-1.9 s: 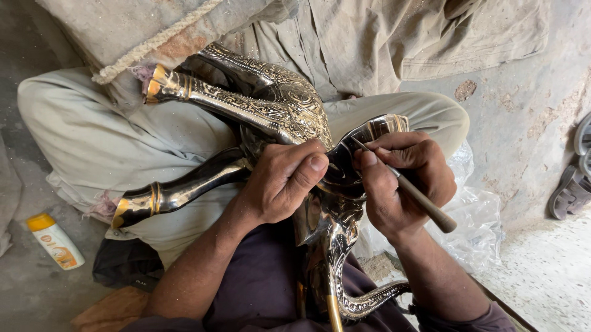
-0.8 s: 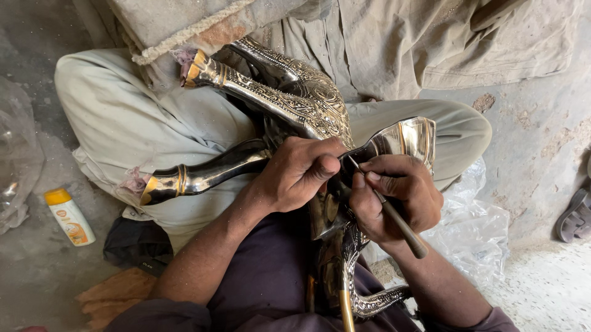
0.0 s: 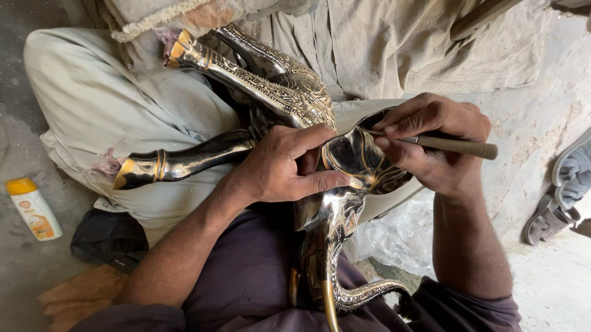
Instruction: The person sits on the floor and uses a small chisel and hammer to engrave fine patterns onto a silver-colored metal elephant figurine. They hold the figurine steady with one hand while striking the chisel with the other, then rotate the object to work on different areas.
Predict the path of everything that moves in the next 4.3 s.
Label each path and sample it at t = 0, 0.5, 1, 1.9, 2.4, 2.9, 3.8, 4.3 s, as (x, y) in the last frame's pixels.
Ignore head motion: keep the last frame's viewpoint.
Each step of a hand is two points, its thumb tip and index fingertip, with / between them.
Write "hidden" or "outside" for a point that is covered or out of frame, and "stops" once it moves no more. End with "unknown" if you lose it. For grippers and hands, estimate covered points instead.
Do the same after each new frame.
metal engraving chisel: (434, 142) (437, 159) (427, 174) (435, 178) (428, 174) (427, 181) (428, 195) (432, 187)
silver engraved elephant figurine: (303, 124) (302, 124) (300, 123) (290, 124) (294, 123) (292, 124) (289, 123) (288, 122)
left hand: (345, 183)/(337, 145) (329, 154)/(317, 165) (325, 149)/(324, 159) (321, 152)/(317, 167) (321, 151)/(313, 167) (321, 152)/(318, 165) (322, 151)/(324, 165) (320, 152)/(324, 163)
right hand: (386, 142)/(397, 134) (381, 150)/(399, 147) (378, 163)/(392, 161) (385, 176)/(393, 173) (383, 164)/(399, 159) (380, 171)/(395, 167) (376, 187)/(391, 184) (387, 194)/(391, 188)

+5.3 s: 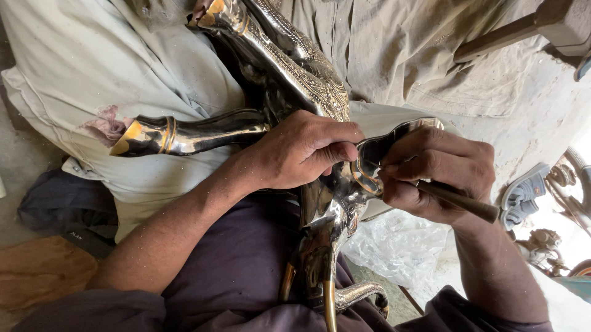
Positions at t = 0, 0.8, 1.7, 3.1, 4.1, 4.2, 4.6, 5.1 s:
metal engraving chisel: (443, 194) (441, 202) (463, 164) (454, 193) (434, 194) (427, 195) (416, 199) (431, 189)
silver engraved elephant figurine: (316, 109) (317, 109) (326, 110) (333, 115) (336, 113) (336, 113) (338, 115) (332, 114)
left hand: (354, 155)/(361, 147) (360, 155)/(358, 154) (363, 152)/(351, 156) (362, 156)/(352, 160) (362, 151)/(350, 156) (362, 151)/(357, 153) (363, 151)/(355, 156) (361, 150)/(351, 156)
right hand: (378, 173)/(399, 173) (388, 191)/(406, 197) (418, 157)/(432, 153) (404, 180)/(418, 183) (410, 164)/(420, 169) (405, 162)/(416, 169) (393, 163)/(409, 173) (396, 166)/(405, 168)

